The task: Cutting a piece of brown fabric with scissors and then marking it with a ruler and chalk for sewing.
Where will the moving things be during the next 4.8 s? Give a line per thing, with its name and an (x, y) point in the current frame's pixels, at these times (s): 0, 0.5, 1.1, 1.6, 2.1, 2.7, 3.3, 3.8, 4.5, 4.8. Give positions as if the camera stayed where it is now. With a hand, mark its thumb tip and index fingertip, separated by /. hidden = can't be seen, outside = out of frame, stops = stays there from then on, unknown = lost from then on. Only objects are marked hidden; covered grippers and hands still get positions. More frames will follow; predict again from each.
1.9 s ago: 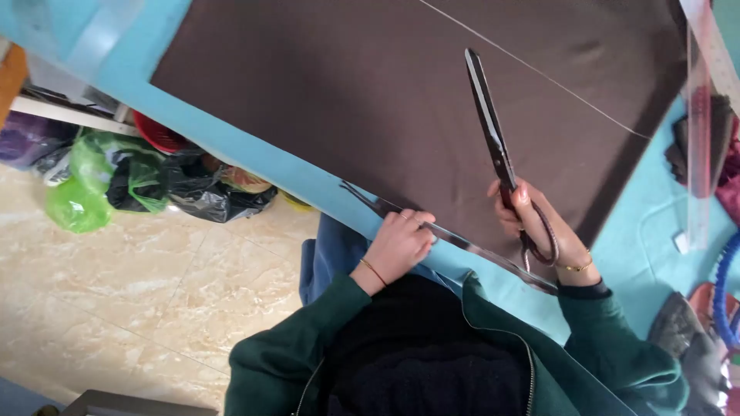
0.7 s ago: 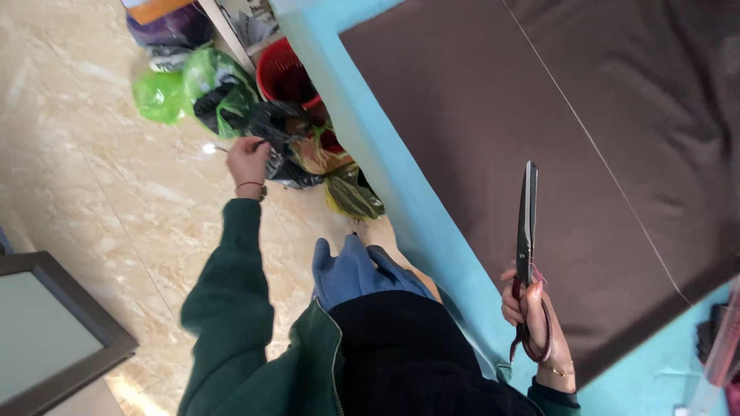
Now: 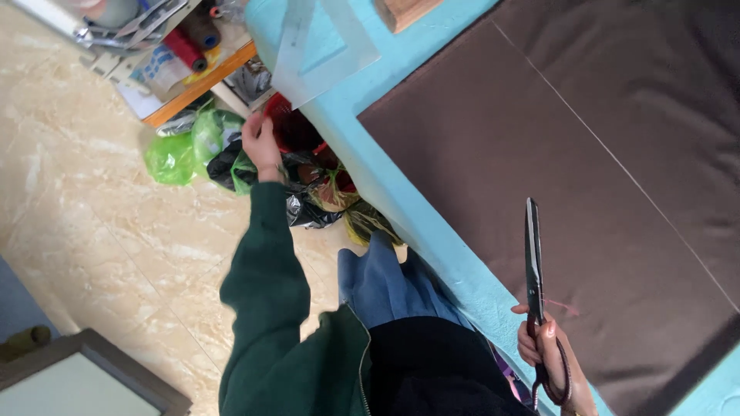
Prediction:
large tailor's scissors: (535, 303) (650, 360) outside outside outside outside outside outside outside outside
left hand: (266, 118)/(259, 111) (454, 231)/(453, 223) (706, 394)/(735, 359) outside (738, 384)/outside outside (735, 385)/outside (731, 385)/outside (727, 384)/outside (727, 384)/outside
right hand: (547, 320)/(510, 312) (661, 388)/(616, 357) outside outside outside outside outside outside outside outside

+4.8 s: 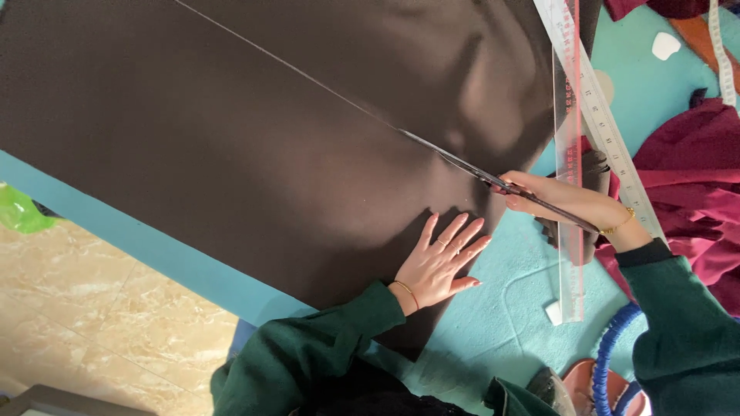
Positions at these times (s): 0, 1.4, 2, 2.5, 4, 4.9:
large tailor's scissors: (495, 181) (423, 139) (394, 122) (377, 118) (290, 72) (222, 29)
left hand: (478, 284)/(490, 236) (476, 281)/(485, 236) (473, 283)/(482, 234) (467, 283)/(473, 237) (282, 171)/(275, 114) (284, 171)/(273, 111)
right hand: (504, 202)/(509, 205) (426, 151)/(446, 161) (395, 136)/(414, 147) (374, 126)/(391, 146) (291, 83)/(315, 99) (219, 36)/(257, 59)

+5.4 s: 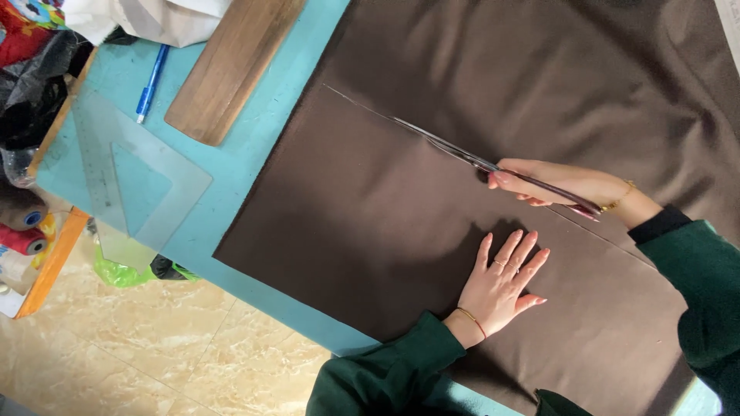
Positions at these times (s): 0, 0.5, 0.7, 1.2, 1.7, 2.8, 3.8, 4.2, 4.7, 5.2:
large tailor's scissors: (488, 166) (475, 158) (452, 146) (436, 137) (421, 128) (399, 120) (698, 360) (723, 384) (726, 389) (715, 390)
rectangular brown fabric piece: hidden hidden hidden hidden hidden hidden (467, 279) (430, 230) (551, 327) (537, 304)
left hand: (543, 298)/(548, 250) (541, 299)/(546, 252) (540, 299)/(546, 250) (539, 297)/(546, 249) (541, 297)/(546, 246) (544, 296)/(549, 246) (335, 185)/(316, 172) (246, 172)/(223, 166) (518, 317)/(509, 297) (409, 252)/(392, 228)
right hand: (490, 177)/(496, 195) (474, 164)/(492, 185) (448, 153)/(464, 172) (433, 144)/(450, 165) (413, 132)/(442, 154) (389, 125)/(417, 151) (674, 364)/(690, 370) (697, 403)/(734, 402) outside (654, 391)/(680, 394)

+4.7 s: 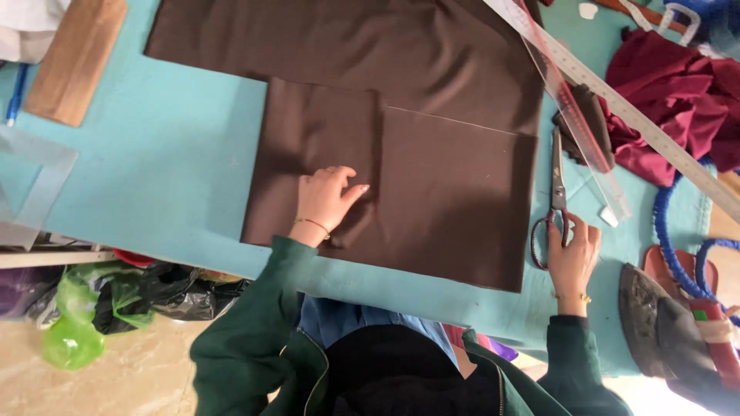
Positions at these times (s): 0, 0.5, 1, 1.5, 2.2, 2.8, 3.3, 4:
rectangular brown fabric piece: (387, 185) (397, 187) (391, 187) (346, 181) (316, 177) (280, 165) (112, 85) outside
left hand: (361, 187)/(353, 176) (269, 174)/(254, 163) (255, 165)/(257, 166) (255, 163)/(258, 163) (258, 165)/(259, 165) (247, 154)/(255, 158) (37, 36)/(48, 20) (219, 100)/(220, 90)
right hand: (550, 227)/(569, 215) (524, 233)/(541, 226) (500, 208)/(508, 216) (399, 187)/(435, 174) (333, 175)/(360, 160) (273, 174)/(277, 159) (349, 184)/(350, 179) (470, 172)/(477, 168)

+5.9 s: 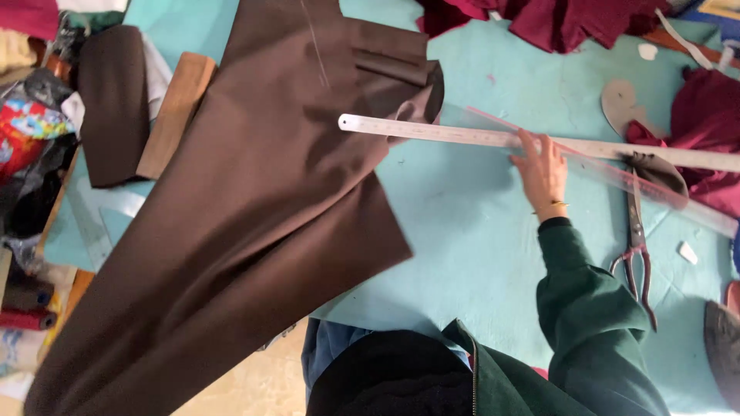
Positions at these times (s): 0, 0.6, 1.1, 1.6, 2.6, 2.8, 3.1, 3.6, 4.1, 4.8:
large brown fabric sheet: hidden (247, 192) (244, 198) (267, 200) (454, 288) (441, 142) (444, 128) (449, 104) (376, 130) (431, 181)
long metal ruler: (543, 143) (525, 140) (566, 91) (577, 105) stops
clear plastic ruler with red markings: (601, 169) (608, 155) (638, 138) (650, 166) stops
right hand: (514, 158)/(522, 133) (524, 151)/(534, 123) (570, 108)/(584, 97) (361, 286)/(345, 274) unknown

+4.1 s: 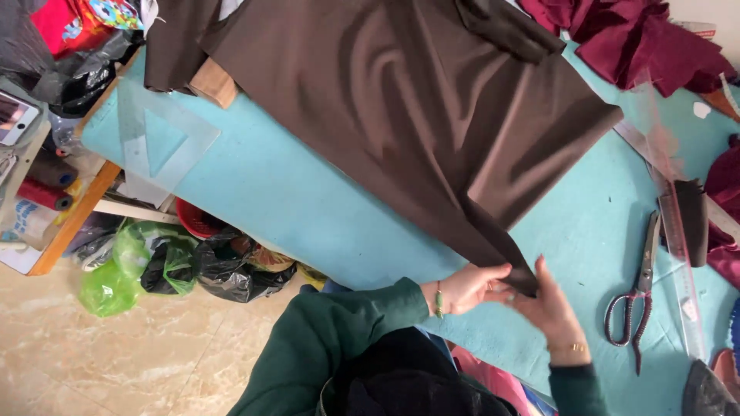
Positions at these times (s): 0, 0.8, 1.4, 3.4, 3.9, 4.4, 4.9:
large brown fabric sheet: (422, 104) (458, 169) (456, 162) (454, 118) (437, 170) stops
left hand: (511, 267)/(525, 269) (328, 192)/(320, 185) (288, 165)/(282, 175) (194, 35)/(204, 37) (239, 153)/(227, 159) (258, 175)/(251, 165) (315, 166)/(312, 152)
right hand: (537, 262)/(504, 263) (650, 328)/(661, 323) (642, 326)/(648, 331) unknown

